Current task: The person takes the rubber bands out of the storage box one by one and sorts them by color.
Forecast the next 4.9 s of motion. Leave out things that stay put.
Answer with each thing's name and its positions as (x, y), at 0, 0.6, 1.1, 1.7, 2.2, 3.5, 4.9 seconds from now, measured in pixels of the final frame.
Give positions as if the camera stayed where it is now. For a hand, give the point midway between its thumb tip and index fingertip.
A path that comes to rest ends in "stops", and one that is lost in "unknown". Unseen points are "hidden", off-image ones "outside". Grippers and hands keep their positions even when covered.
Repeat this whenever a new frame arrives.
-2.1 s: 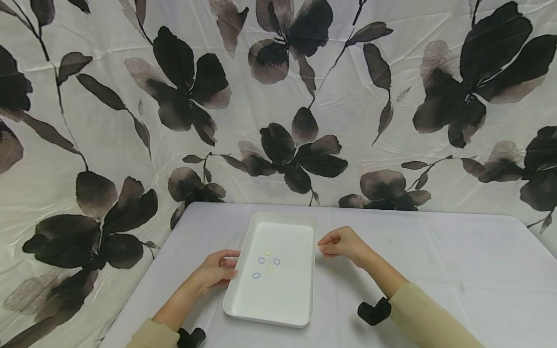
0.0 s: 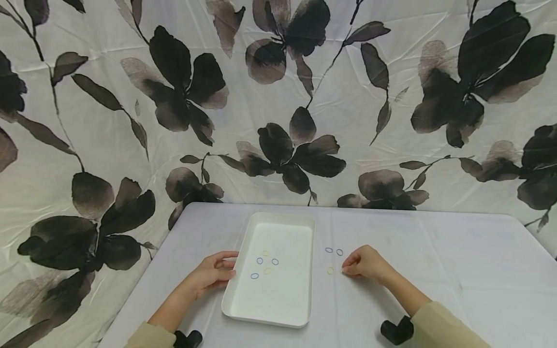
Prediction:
right hand: (334, 269) (332, 255) (314, 245) (296, 245) (282, 246) (268, 261) (274, 255)

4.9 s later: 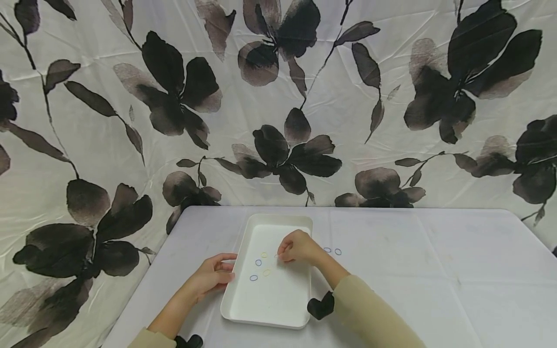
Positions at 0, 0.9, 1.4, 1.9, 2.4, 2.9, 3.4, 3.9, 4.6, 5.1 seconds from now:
blue rubber band: (279, 258) (297, 248) (312, 244) (326, 244) (339, 248) (346, 252) stops
right hand: (272, 256) (290, 246) (305, 242) (318, 243) (332, 246) (337, 249) (338, 249) (339, 250) (332, 240) (306, 234)

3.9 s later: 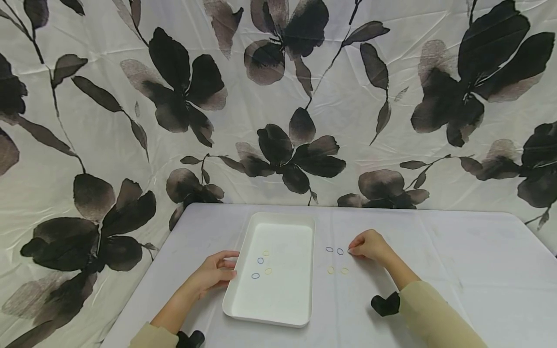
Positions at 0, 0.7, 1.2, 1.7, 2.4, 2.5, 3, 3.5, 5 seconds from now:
yellow rubber band: (269, 271) (269, 271) (269, 271) (269, 271) (268, 272) (268, 272) (272, 267) (287, 255) (355, 269)
right hand: (341, 250) (335, 240) (309, 234) (276, 248) (261, 271) (262, 272) (266, 263) (279, 251) (346, 267)

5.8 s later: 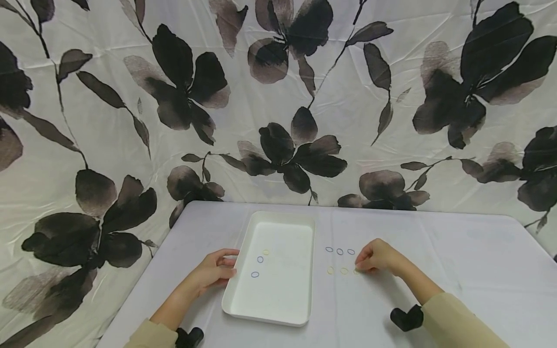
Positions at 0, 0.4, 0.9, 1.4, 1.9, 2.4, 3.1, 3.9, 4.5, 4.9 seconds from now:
yellow rubber band: (266, 252) (266, 252) (266, 252) (266, 252) (265, 254) (268, 255) (281, 252) (316, 249) (337, 250) (349, 257)
right hand: (347, 265) (332, 248) (292, 239) (263, 248) (258, 253) (263, 255) (273, 249) (308, 247) (330, 249) (340, 256)

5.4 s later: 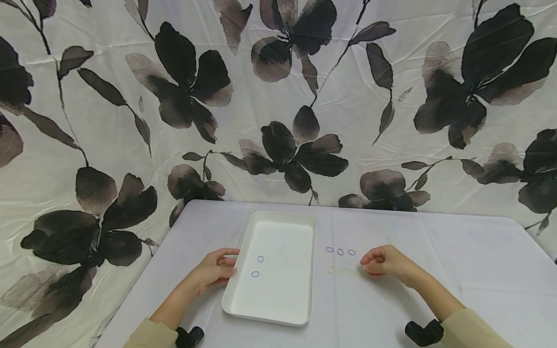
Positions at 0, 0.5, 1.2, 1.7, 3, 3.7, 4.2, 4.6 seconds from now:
yellow rubber band: (362, 267) (370, 271) stops
right hand: (352, 265) (361, 269) (361, 270) (355, 256) (262, 255) (254, 259) (257, 261) (259, 257)

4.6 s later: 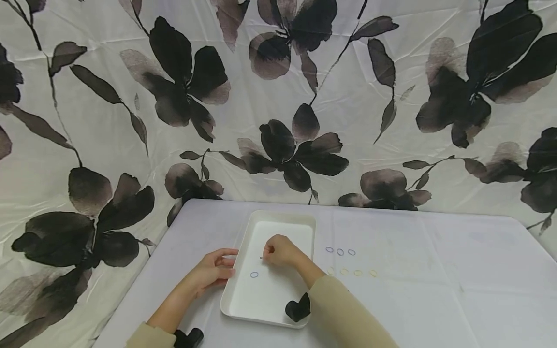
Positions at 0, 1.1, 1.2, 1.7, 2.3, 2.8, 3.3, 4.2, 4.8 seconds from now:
blue rubber band: (263, 258) (270, 257) (272, 257) (287, 251) (308, 247) (323, 244) (346, 244) (361, 253) (362, 253)
right hand: (258, 258) (263, 257) (264, 256) (279, 249) (300, 245) (316, 242) (337, 242) (351, 252) (352, 251)

